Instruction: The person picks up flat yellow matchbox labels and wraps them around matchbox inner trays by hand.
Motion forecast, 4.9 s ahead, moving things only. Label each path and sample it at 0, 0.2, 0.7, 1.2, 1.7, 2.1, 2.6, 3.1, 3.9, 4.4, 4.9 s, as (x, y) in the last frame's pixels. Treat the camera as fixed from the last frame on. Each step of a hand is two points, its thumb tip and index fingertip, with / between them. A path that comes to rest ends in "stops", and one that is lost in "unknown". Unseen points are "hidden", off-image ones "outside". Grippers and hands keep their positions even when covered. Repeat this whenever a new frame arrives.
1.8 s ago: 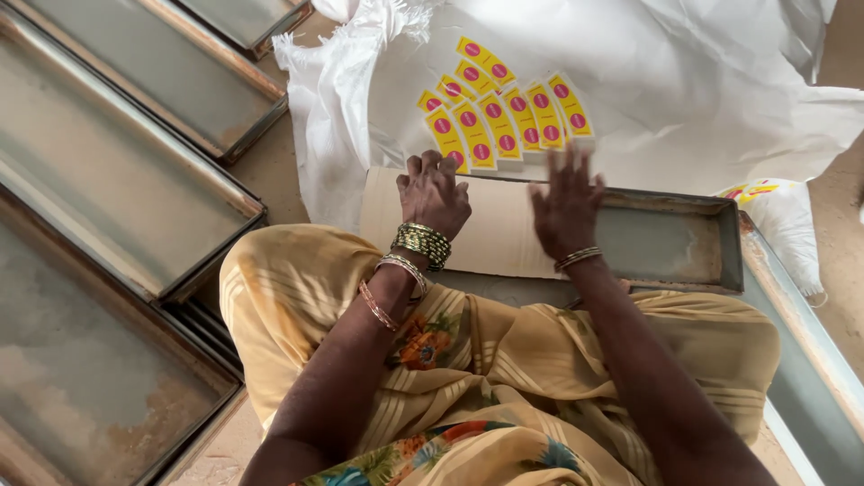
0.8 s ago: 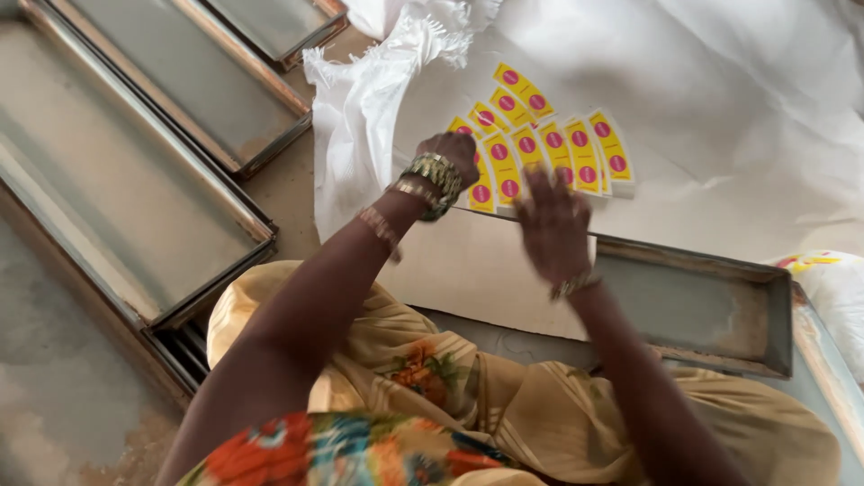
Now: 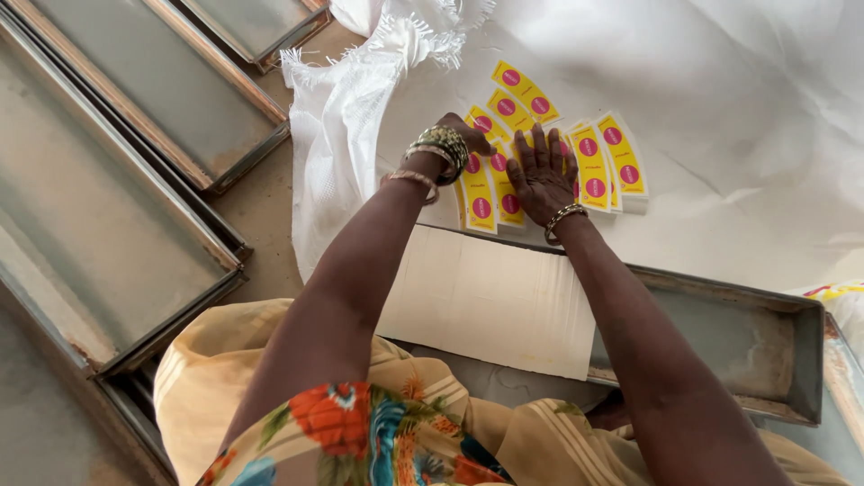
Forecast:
bunch of yellow labels with pink circles: (478, 184) (483, 181) (451, 159) (492, 283) (466, 328) (519, 312) (457, 269) (530, 302) (528, 314) (512, 312) (528, 311)
left hand: (493, 149)/(470, 144) (503, 164)/(492, 147) (450, 136)/(436, 141) (494, 251)/(474, 247) (478, 335)/(457, 296) (490, 302)/(491, 311) (450, 255)/(444, 271) (498, 307)/(478, 270) (509, 307)/(509, 291) (475, 307)/(487, 291) (519, 318)/(515, 302)
right hand: (508, 167)/(520, 134) (508, 168)/(519, 136) (509, 161)/(521, 127) (520, 283)/(505, 260) (455, 408)/(493, 360) (566, 333)/(547, 321) (599, 333)/(593, 304) (536, 313)/(536, 309) (550, 350)/(562, 318) (528, 331)/(541, 303) (537, 319)/(553, 299)

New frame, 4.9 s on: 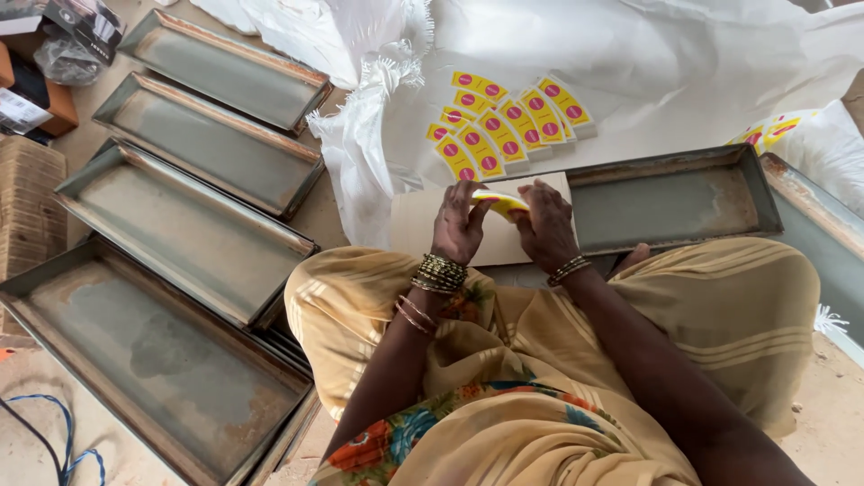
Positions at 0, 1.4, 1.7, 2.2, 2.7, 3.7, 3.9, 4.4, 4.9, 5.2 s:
bunch of yellow labels with pink circles: (501, 201) (565, 222) (565, 221) hidden hidden hidden hidden hidden hidden hidden
bunch of yellow labels with pink circles: hidden (489, 140) (489, 140) (489, 140) (480, 144) (447, 157) (444, 176) (468, 221) (493, 216) (580, 204)
left hand: (490, 200)/(483, 189) (459, 203)/(451, 187) (457, 207)/(449, 194) (472, 141)/(464, 139) (482, 125)/(464, 118) (432, 136)/(430, 139) (436, 164)/(431, 164) (463, 225)/(462, 216) (466, 226)/(467, 207) (446, 204)/(436, 190)
right hand: (515, 212)/(522, 194) (561, 213)/(567, 216) (560, 218)/(568, 217) (513, 150)/(519, 112) (518, 151)/(512, 125) (483, 126)/(491, 127) (465, 179)/(473, 171) (472, 221)/(473, 213) (510, 220)/(506, 216) (584, 218)/(595, 212)

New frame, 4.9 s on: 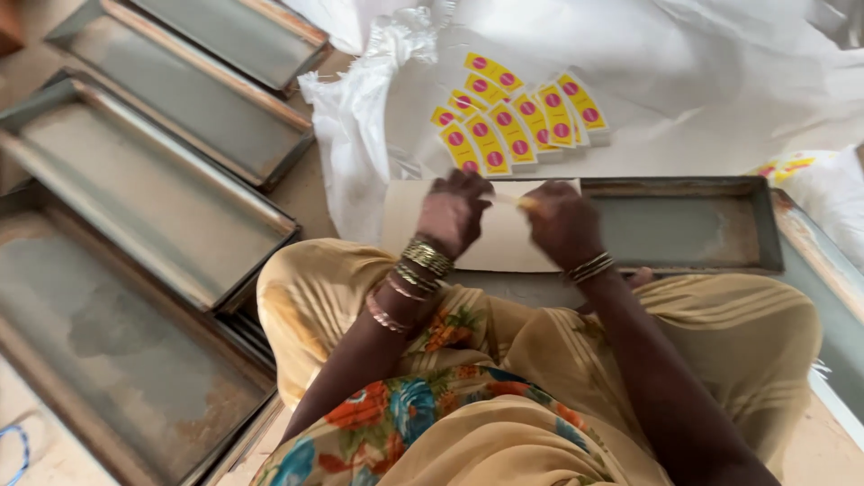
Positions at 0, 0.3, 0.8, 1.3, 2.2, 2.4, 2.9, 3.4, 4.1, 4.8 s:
bunch of yellow labels with pink circles: (513, 203) (597, 201) (574, 226) (572, 228) (570, 228) (573, 228) hidden hidden hidden hidden
bunch of yellow labels with pink circles: hidden hidden hidden hidden (565, 98) (565, 98) (565, 98) (555, 100) (552, 77) (572, 64)
left hand: (483, 209)/(487, 189) (466, 183)/(456, 167) (466, 188)/(457, 174) (466, 189)/(456, 176) (470, 191)/(458, 179) (472, 193)/(461, 181) (519, 146)/(508, 137) (529, 150)/(519, 112) (532, 147)/(518, 104) (530, 158)/(517, 114)
right hand: (531, 209)/(527, 203) (599, 215)/(611, 210) (575, 220)/(577, 225) (566, 196)/(569, 181) (560, 204)/(560, 180) (568, 192)/(585, 160) (544, 131)/(576, 118) (572, 114)/(584, 108) (544, 110)/(555, 108) (572, 88)/(581, 87)

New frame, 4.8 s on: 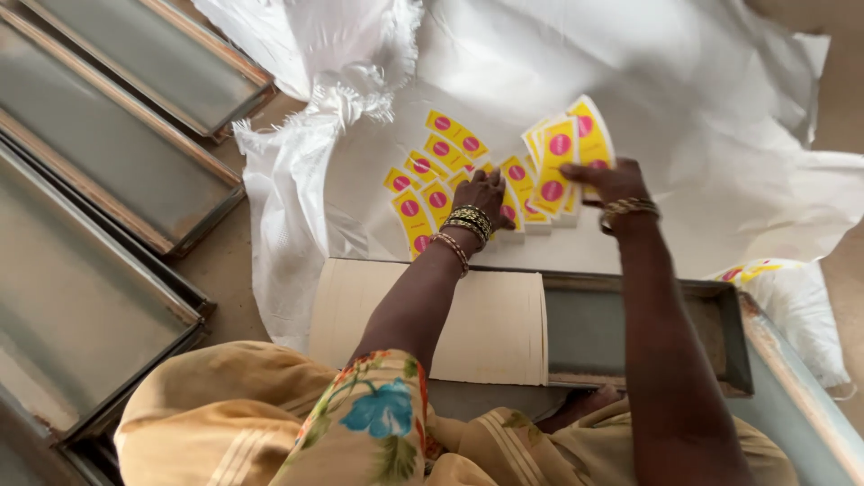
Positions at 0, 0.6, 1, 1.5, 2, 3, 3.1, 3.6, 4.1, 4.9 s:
bunch of yellow labels with pink circles: (570, 157) (416, 334) (453, 376) (591, 321) (474, 328) (468, 345) (467, 346) (485, 341) (469, 342) (454, 350)
left hand: (512, 227)/(500, 178) (420, 289)/(421, 289) (454, 304)/(457, 297) (388, 250)/(387, 265) (464, 298)/(470, 282) (440, 325)/(439, 300) (440, 317)/(439, 294) (444, 309)/(445, 284) (443, 324)/(453, 284) (441, 309)/(441, 292)
right hand: (564, 171)/(573, 167) (428, 335)/(447, 321) (477, 350)/(493, 339) (593, 321)/(592, 312) (472, 309)/(478, 298) (488, 322)/(489, 305) (494, 323)/(495, 306) (511, 321)/(518, 300) (476, 326)/(494, 278) (489, 323)/(490, 298)

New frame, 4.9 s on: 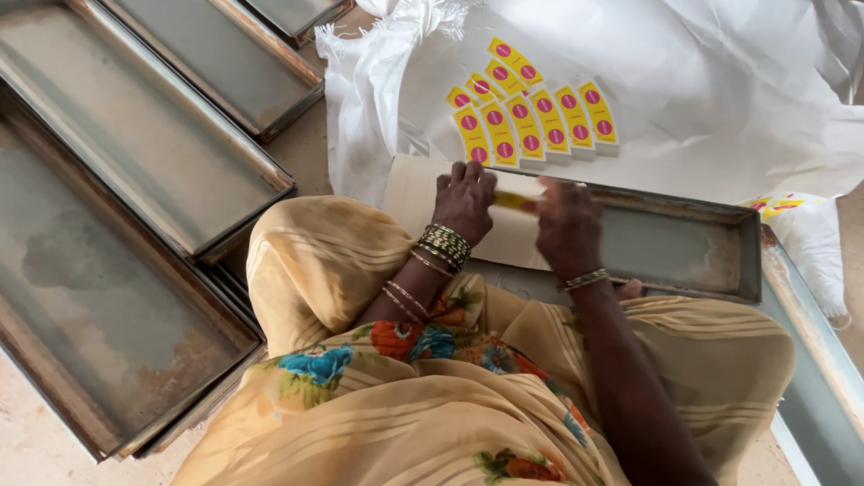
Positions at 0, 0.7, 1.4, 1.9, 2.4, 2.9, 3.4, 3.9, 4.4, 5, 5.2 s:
bunch of yellow labels with pink circles: (514, 201) (528, 195) (601, 197) (592, 235) (598, 238) (592, 241) (583, 237) hidden hidden hidden hidden
left hand: (491, 202)/(491, 187) (511, 192)/(516, 165) (531, 194)/(535, 155) (544, 221)/(549, 206) (541, 216)/(542, 200) (539, 219)/(537, 202) (533, 221)/(530, 205) (454, 137)/(455, 130) (474, 132)/(460, 116) (473, 128)/(453, 115) (483, 125)/(458, 112)
right hand: (536, 204)/(540, 180) (532, 204)/(544, 196) (616, 204)/(622, 209) (589, 231)/(596, 235) (599, 211)/(608, 189) (589, 209)/(588, 192) (581, 203)/(580, 188) (497, 129)/(507, 97) (491, 137)/(501, 108) (495, 133)/(502, 106) (496, 130)/(502, 105)

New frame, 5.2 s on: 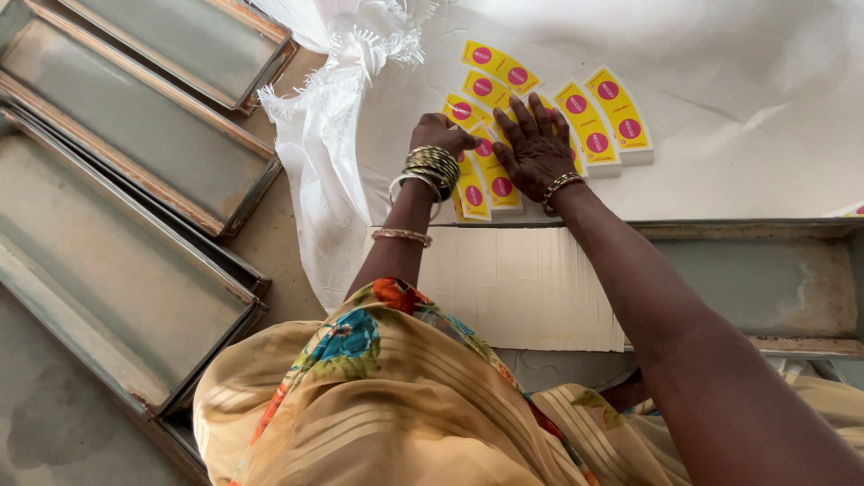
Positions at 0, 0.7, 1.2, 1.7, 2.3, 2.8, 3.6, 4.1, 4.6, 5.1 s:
bunch of yellow labels with pink circles: (468, 175) (468, 174) (461, 178) (464, 178) (461, 213) (503, 298) (505, 286) (492, 307) (529, 300) (503, 292)
left hand: (479, 141)/(448, 128) (478, 134)/(453, 113) (484, 149)/(467, 139) (504, 135)/(485, 131) (448, 152)/(434, 163) (499, 268)/(490, 263) (493, 248)/(506, 243) (501, 290)/(469, 229) (516, 264)/(509, 238) (486, 282)/(480, 276)
right hand: (494, 147)/(498, 110) (499, 148)/(501, 115) (497, 151)/(499, 117) (497, 148)/(497, 116) (508, 154)/(491, 134) (514, 257)/(508, 247) (520, 260)/(526, 247) (541, 284)/(536, 270) (533, 292)/(547, 273) (534, 282)/(541, 268)

